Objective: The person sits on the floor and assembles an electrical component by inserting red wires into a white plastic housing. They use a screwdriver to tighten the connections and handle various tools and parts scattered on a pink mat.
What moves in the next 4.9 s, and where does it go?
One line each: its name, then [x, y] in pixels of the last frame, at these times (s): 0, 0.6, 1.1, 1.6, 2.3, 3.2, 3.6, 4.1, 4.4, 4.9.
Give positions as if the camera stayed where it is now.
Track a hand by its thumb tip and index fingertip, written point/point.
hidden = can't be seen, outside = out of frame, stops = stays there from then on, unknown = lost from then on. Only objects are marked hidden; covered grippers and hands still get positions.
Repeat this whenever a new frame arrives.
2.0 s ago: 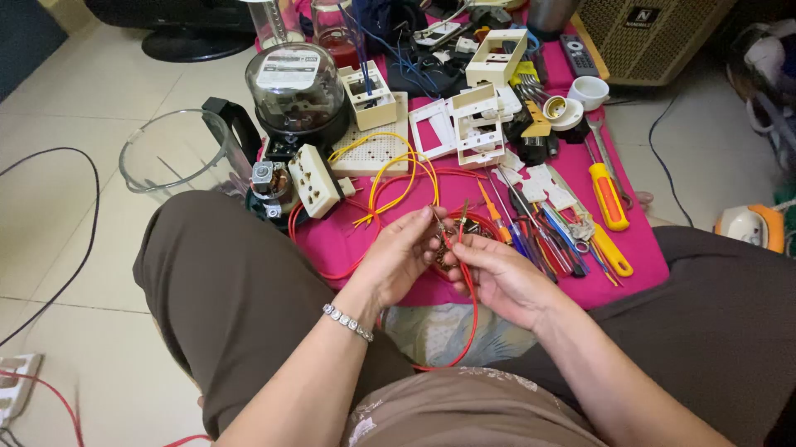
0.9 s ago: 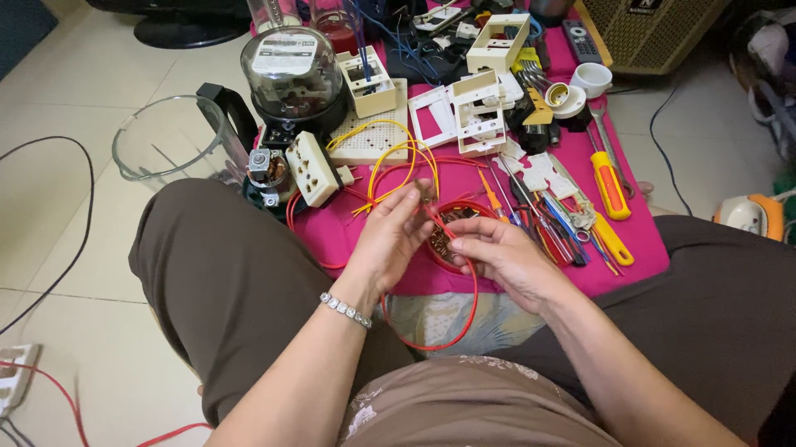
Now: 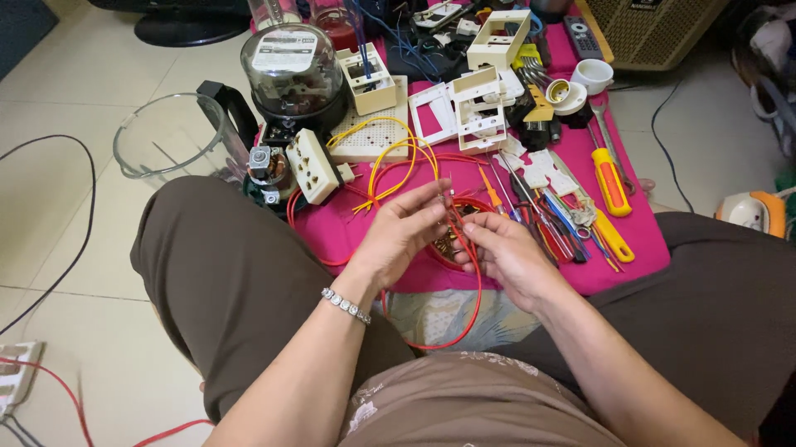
short looped red wire: [478, 304] [482, 300] [482, 304] [483, 303] [492, 302] stops
small white plastic housing: [562, 183] [562, 183] [562, 183] [562, 183] [562, 183] [562, 183] [562, 183] [529, 178] [509, 175] [475, 170]
left hand: [446, 206]/[445, 181] [437, 207]/[427, 193] [442, 207]/[433, 191] [438, 203]/[440, 192] [444, 217]/[439, 200] [431, 227]/[439, 216] [427, 211]/[432, 202] [426, 209]/[430, 197] [428, 211]/[434, 198] [439, 202]/[436, 184]
right hand: [467, 224]/[460, 224] [474, 217]/[466, 214] [463, 226]/[453, 227] [465, 233]/[460, 229] [481, 232]/[479, 227] [497, 230]/[492, 224] [576, 193]/[573, 191] [550, 164]/[553, 161] [536, 166]/[550, 164] [481, 183]/[489, 171]

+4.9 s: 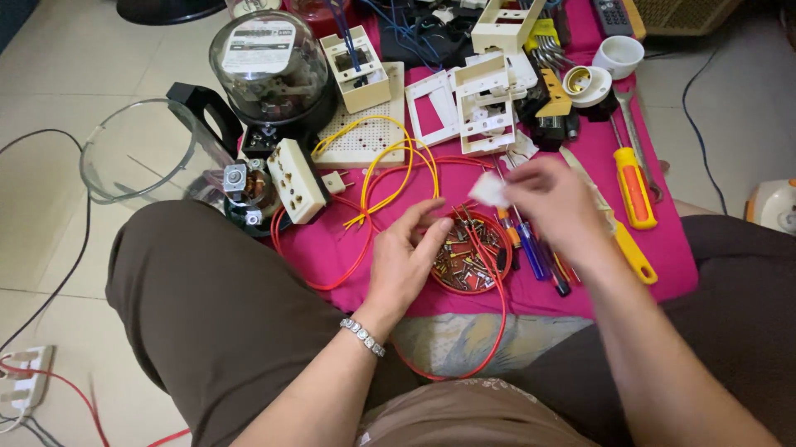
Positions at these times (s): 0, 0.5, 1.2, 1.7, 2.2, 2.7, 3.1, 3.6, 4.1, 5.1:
small white plastic housing: [490, 190] [435, 220] [433, 224] [426, 228] [436, 242] [435, 244] [436, 240] [446, 239] [453, 238] [457, 244]
left hand: [447, 227]/[444, 202] [429, 219]/[434, 203] [428, 221]/[433, 206] [417, 217]/[423, 204] [427, 224]/[431, 211] [423, 230]/[428, 212] [426, 230]/[429, 208] [434, 234]/[436, 208] [443, 239]/[440, 207] [442, 235]/[446, 209]
right hand: [497, 195]/[507, 179] [546, 154]/[552, 156] [541, 163]/[543, 155] [525, 234]/[532, 218] [488, 257]/[500, 246] [470, 257]/[473, 242] [469, 258]/[476, 241] [469, 258]/[475, 240] [470, 253]/[481, 238] [472, 253]/[484, 237]

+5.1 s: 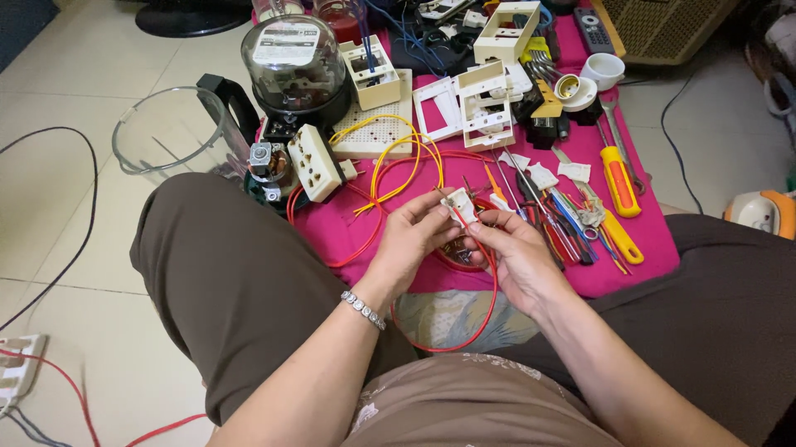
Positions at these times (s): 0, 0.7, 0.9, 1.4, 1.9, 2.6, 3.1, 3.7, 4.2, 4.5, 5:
right hand: [471, 226]/[481, 215] [466, 225]/[477, 213] [463, 226]/[475, 210] [462, 230]/[472, 205] [464, 228]/[468, 209] [459, 226]/[460, 221] [462, 226]/[460, 229] [459, 225]/[458, 234] stops

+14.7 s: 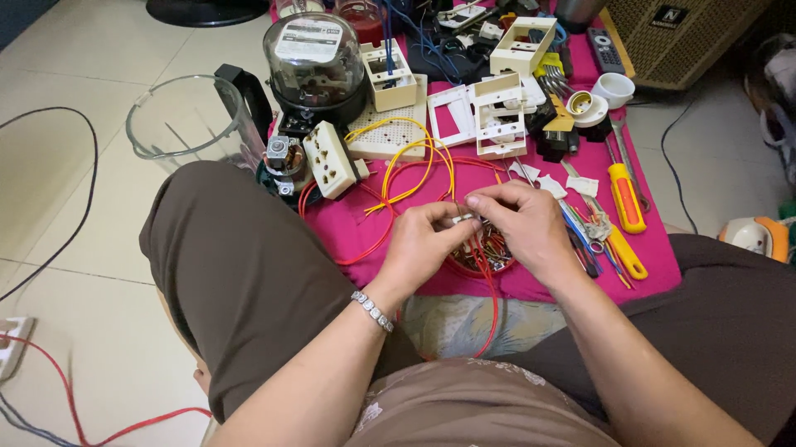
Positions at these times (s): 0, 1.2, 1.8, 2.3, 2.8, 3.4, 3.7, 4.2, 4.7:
left hand: [472, 231]/[470, 220] [461, 208]/[453, 200] [460, 205]/[455, 195] [464, 212]/[458, 197] [473, 215]/[464, 201] [450, 199]/[447, 200] [450, 199]/[445, 198] [451, 198]/[449, 200] [451, 202]/[451, 209]
right hand: [474, 204]/[473, 200] [465, 225]/[463, 228] [463, 218]/[467, 205] [470, 225]/[469, 220] [473, 225]/[475, 223] [462, 228]/[467, 218] [457, 235]/[465, 219] [464, 221]/[459, 222] [460, 230]/[459, 231]

